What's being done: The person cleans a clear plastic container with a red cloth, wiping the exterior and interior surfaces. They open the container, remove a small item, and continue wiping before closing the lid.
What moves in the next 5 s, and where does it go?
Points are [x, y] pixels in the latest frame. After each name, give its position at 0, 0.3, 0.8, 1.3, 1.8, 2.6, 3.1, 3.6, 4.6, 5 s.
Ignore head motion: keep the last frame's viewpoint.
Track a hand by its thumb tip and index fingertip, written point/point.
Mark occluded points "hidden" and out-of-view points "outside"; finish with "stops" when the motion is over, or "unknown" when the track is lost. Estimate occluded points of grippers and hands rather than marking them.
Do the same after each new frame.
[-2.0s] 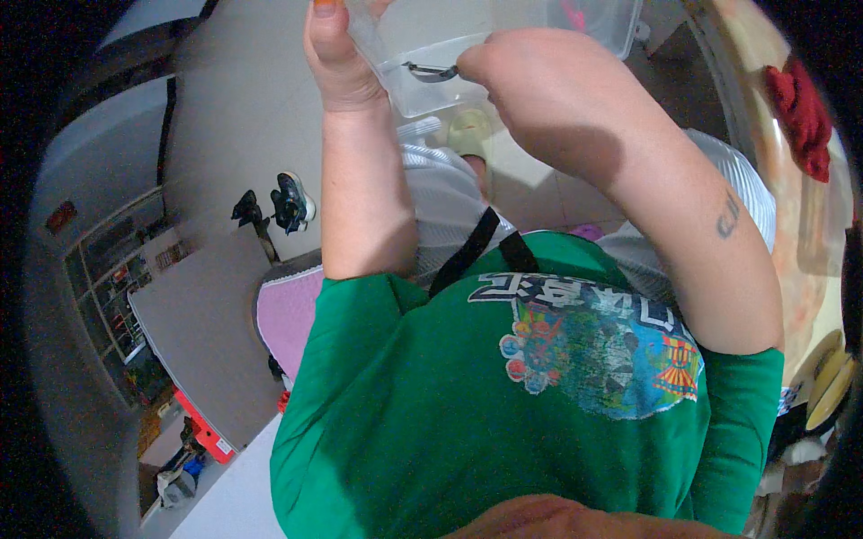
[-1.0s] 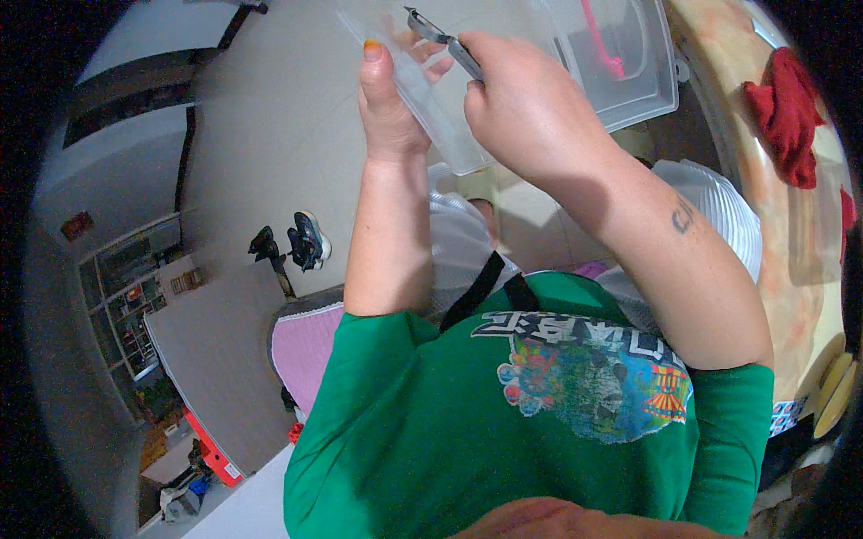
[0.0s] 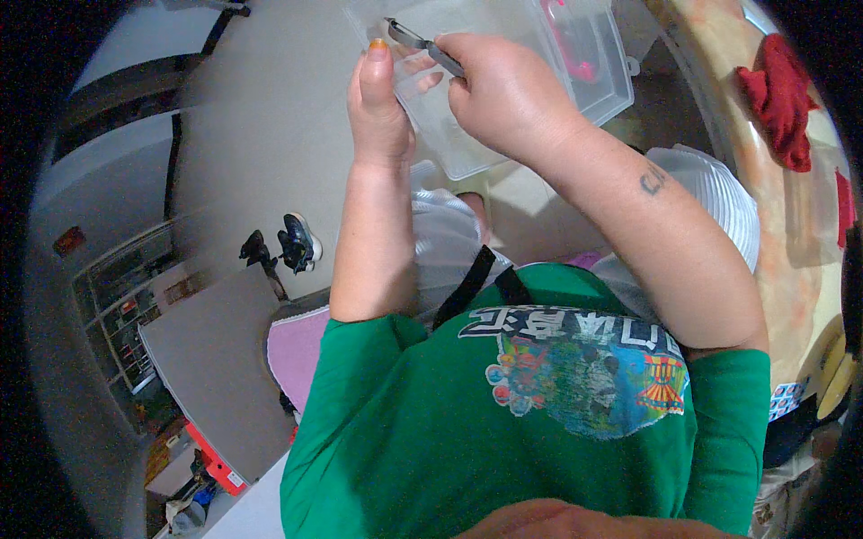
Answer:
clear plastic container with pink handle: [483, 74] [466, 77] [462, 54] [478, 65] [493, 66] [480, 63] [489, 67] [489, 63] [471, 22] [507, 56]
metal peeler: [434, 50] [405, 52] [401, 32] [433, 53] [431, 44] [427, 52] [430, 46] [421, 48] outside outside
left hand: [375, 48]/[408, 38] [345, 60]/[376, 45] [342, 41]/[371, 32] [352, 44]/[376, 31] [364, 49]/[403, 28] [355, 53]/[395, 30] [374, 57]/[406, 28] [367, 48]/[395, 25] [351, 65]/[344, 32] [422, 57]/[380, 14]
right hand: [459, 79]/[441, 48] [434, 101]/[415, 80] [430, 102]/[418, 86] [460, 87]/[446, 63] [444, 73]/[436, 59] [452, 82]/[445, 68] [452, 78]/[448, 68] [450, 84]/[434, 66] outside [532, 22]/[531, 3]

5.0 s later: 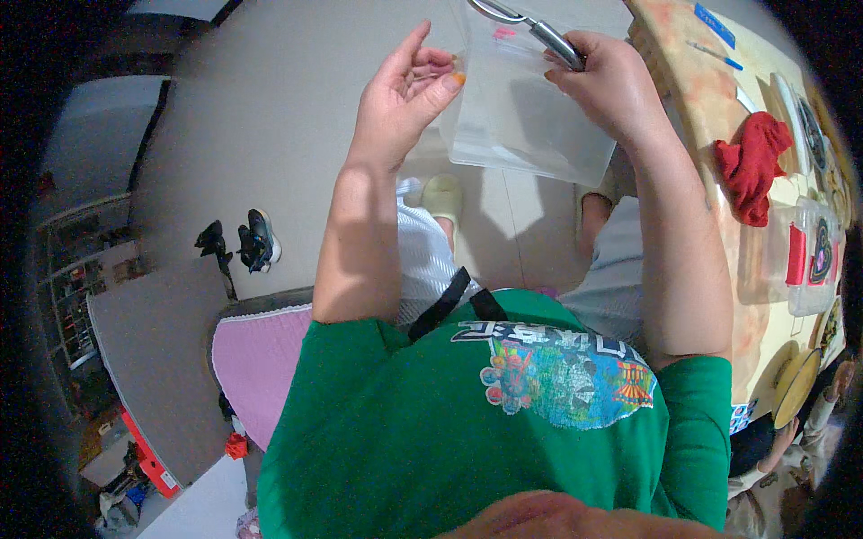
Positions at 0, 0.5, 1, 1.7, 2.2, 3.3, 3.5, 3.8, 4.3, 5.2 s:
clear plastic container with pink handle: [526, 97] [518, 106] [462, 80] [471, 89] [480, 91] [485, 95] [487, 97] [497, 100] [458, 73] [463, 69]
metal peeler: [533, 27] [532, 36] [530, 51] [524, 56] [530, 56] [525, 58] [525, 60] [523, 43] [532, 42] [530, 50]
left hand: [462, 80]/[427, 30] [459, 88]/[436, 26] [401, 73]/[369, 19] [412, 77]/[389, 17] [422, 79]/[402, 17] [420, 82]/[396, 20] [423, 82]/[402, 21] [436, 81]/[417, 20] [387, 72]/[342, 15] [376, 74]/[319, 23]
right hand: [553, 72]/[556, 56] [534, 76]/[543, 57] [551, 71]/[546, 49] [572, 75]/[538, 45] [573, 75]/[543, 46] [568, 79]/[540, 49] [568, 80]/[537, 49] [559, 69]/[541, 36] [570, 70]/[552, 37] [558, 74]/[546, 43]

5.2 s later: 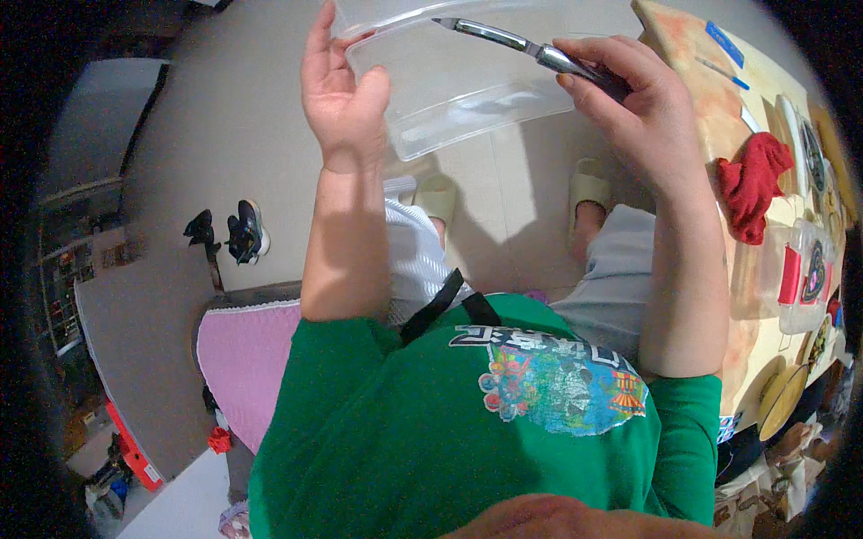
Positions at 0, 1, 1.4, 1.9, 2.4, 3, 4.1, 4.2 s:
clear plastic container with pink handle: [469, 67] [483, 70] [509, 83] [518, 80] [520, 99] [523, 93] [442, 28] [439, 26]
metal peeler: [542, 54] [644, 23] [657, 39] [677, 39] [643, 83] [677, 59] [656, 48] [660, 46]
left hand: [379, 66]/[325, 9] [395, 93]/[364, 10] [413, 95]/[383, 6] [429, 87]/[400, 16] [421, 61]/[425, 8] [381, 40]/[418, 18] [449, 70]/[410, 18] [455, 67]/[395, 15]
right hand: [569, 81]/[558, 49] [613, 31]/[613, 34] [614, 34]/[607, 25] [637, 19]/[633, 2] [635, 11]/[621, 5] [662, 12]/[654, 10] [617, 34]/[615, 36] [619, 34]/[617, 36]

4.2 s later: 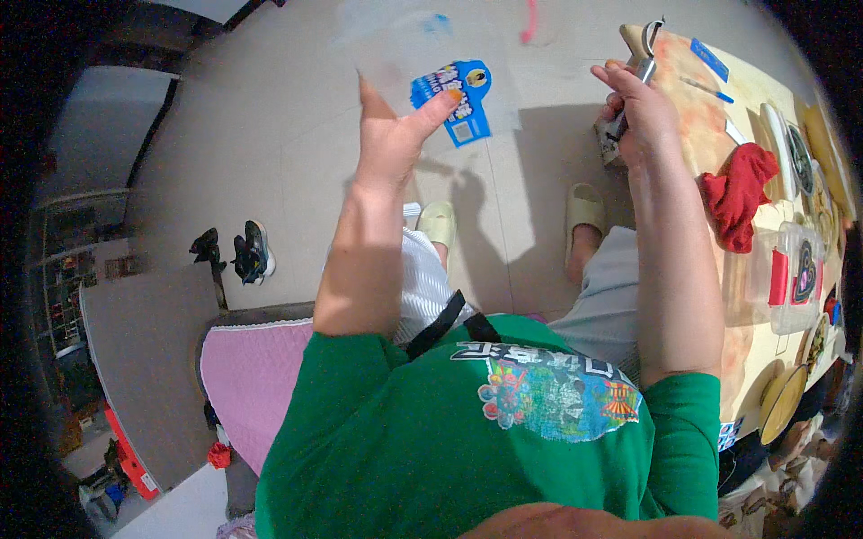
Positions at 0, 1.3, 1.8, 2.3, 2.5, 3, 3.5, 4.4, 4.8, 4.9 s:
clear plastic container with pink handle: [442, 65] [504, 76] [497, 74] [469, 84] [460, 85] [482, 76] [520, 115] [463, 96] stops
metal peeler: [643, 71] [619, 124] [635, 78] [600, 44] [592, 47] [616, 72] [606, 86] [555, 71] stops
left hand: [457, 104]/[402, 53] [490, 156]/[383, 46] [483, 144]/[380, 46] [438, 94]/[354, 59] [387, 84]/[365, 71] [408, 87]/[396, 75] [501, 127]/[435, 64] [452, 104]/[378, 50] [456, 107]/[388, 52] [456, 106]/[390, 51]
right hand: [605, 64]/[604, 65] [609, 69]/[609, 72] [625, 51]/[611, 56] [599, 58]/[588, 55] [594, 58]/[580, 54] [589, 56]/[582, 60] [574, 66]/[572, 78] [554, 93]/[555, 63] stops

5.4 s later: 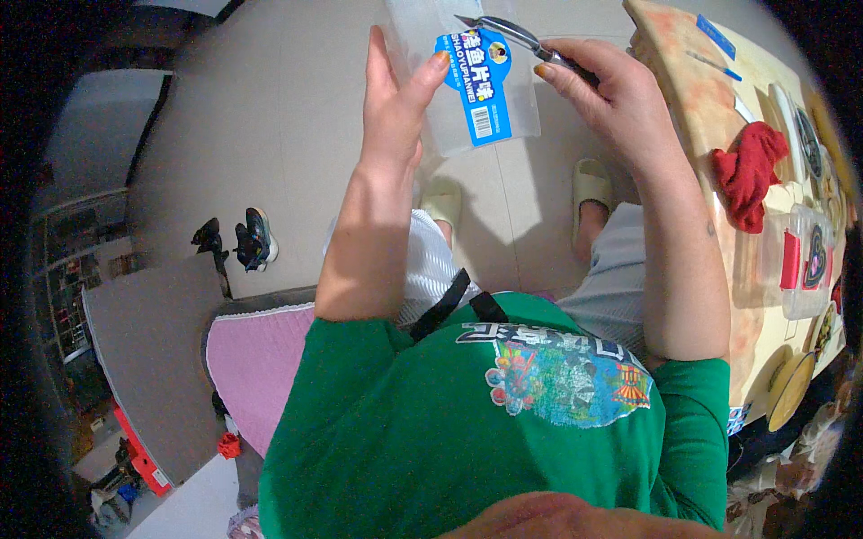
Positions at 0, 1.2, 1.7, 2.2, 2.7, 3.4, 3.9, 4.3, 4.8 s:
clear plastic container with pink handle: [465, 70] [425, 60] [417, 41] [419, 38] [439, 35] [467, 110] [491, 96] [457, 36] [489, 42]
metal peeler: [542, 53] [561, 27] [624, 30] [738, 72] [747, 206] [755, 317] [748, 358] stops
red cloth: [750, 172] [750, 172] [750, 172] [750, 172] [750, 172] [750, 172] [750, 172] [750, 172] [767, 154]
left hand: [451, 71]/[387, 29] [358, 44]/[400, 24] [305, 61]/[363, 22] [287, 72]/[369, 7] [320, 57]/outside [332, 74]/outside [327, 54]/outside [362, 32]/[420, 9] [350, 47]/[443, 1]
right hand: [546, 72]/[546, 46] [572, 42]/[570, 40] [608, 37]/[604, 22] [719, 72]/[722, 58] [738, 230]/[749, 200] [757, 326]/[771, 318] [680, 246]/[698, 215] [708, 211]/[729, 190] [768, 174]/[777, 169]

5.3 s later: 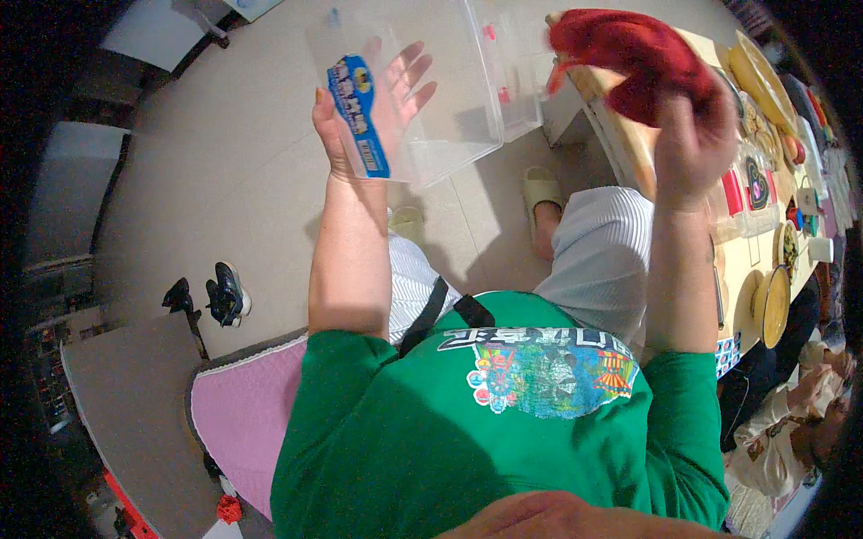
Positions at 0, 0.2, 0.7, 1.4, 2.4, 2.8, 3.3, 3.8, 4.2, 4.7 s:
clear plastic container with pink handle: [411, 84] [431, 97] [409, 117] [454, 136] hidden hidden hidden hidden hidden [360, 176]
red cloth: [634, 58] [461, 42] [451, 141] [522, 122] [439, 132] [513, 128] [511, 124] [517, 148] [521, 189] [428, 152]
left hand: [323, 93]/[385, 39] [376, 94]/[415, 57] [324, 113]/[383, 59] [347, 115]/[402, 82] unknown
right hand: [673, 81]/[680, 56] [502, 47]/[492, 9] [465, 152]/[448, 120] [420, 127]/[410, 104] [452, 121]/[440, 80] [458, 167]/[450, 157] [513, 101]/[506, 78] [408, 182]/[397, 152] [505, 153]/[497, 142] [445, 150]/[431, 129]

